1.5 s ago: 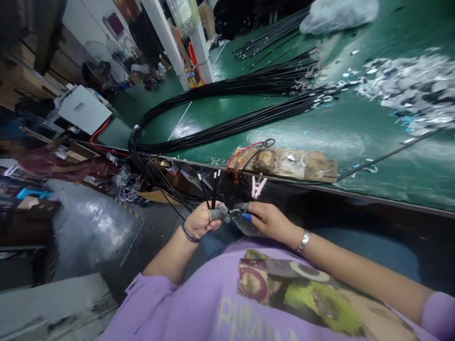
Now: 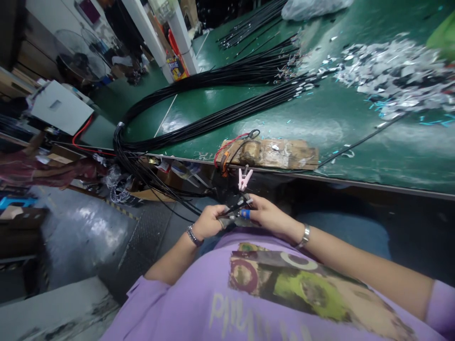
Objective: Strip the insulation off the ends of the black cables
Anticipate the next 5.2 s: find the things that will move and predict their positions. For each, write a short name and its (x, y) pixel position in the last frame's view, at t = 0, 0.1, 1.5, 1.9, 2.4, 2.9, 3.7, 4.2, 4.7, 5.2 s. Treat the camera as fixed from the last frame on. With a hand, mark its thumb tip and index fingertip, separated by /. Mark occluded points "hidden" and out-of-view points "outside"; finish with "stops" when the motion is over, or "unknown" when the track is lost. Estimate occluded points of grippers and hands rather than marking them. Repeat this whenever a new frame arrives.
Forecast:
bunch of black cables with white tips: (225, 213) (227, 218) (220, 209) (220, 208) (218, 206) (221, 209) (233, 229) (233, 228) (211, 203) (221, 205)
left hand: (240, 221)/(230, 223) (242, 226)/(232, 226) (236, 215)/(229, 222) (238, 216)/(227, 221) (234, 211)/(226, 218) (234, 214)/(228, 219) (239, 224)/(233, 228) (239, 224)/(234, 226) (227, 202)/(221, 212) (237, 210)/(228, 220)
right hand: (241, 214)/(242, 209) (244, 219)/(245, 213) (234, 210)/(240, 211) (236, 208)/(244, 212) (245, 206)/(247, 208) (246, 205)/(250, 209) (256, 209)/(261, 213) (252, 208)/(260, 215) (244, 213)/(251, 216) (238, 208)/(240, 208)

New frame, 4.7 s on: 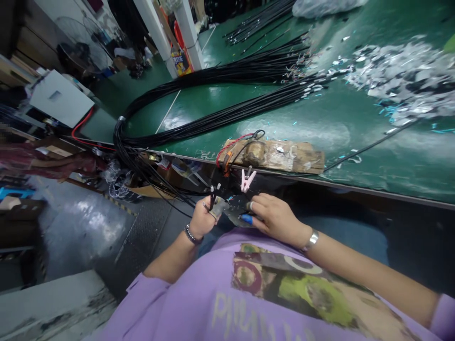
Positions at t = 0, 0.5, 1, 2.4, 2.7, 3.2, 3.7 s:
bunch of black cables with white tips: (212, 203) (222, 205) (230, 210) (232, 227) (220, 208) (221, 208) (216, 204)
left hand: (229, 203)/(222, 212) (238, 211)/(227, 220) (240, 220)/(233, 227) (245, 225)/(238, 227) (233, 209)/(228, 216) (236, 209)/(227, 215) (232, 205)/(223, 217)
right hand: (245, 213)/(251, 217) (239, 208)/(241, 209) (245, 215)/(247, 215) (245, 209)/(252, 214) (250, 205)/(248, 208) (242, 211)/(243, 214) (247, 208)/(244, 210)

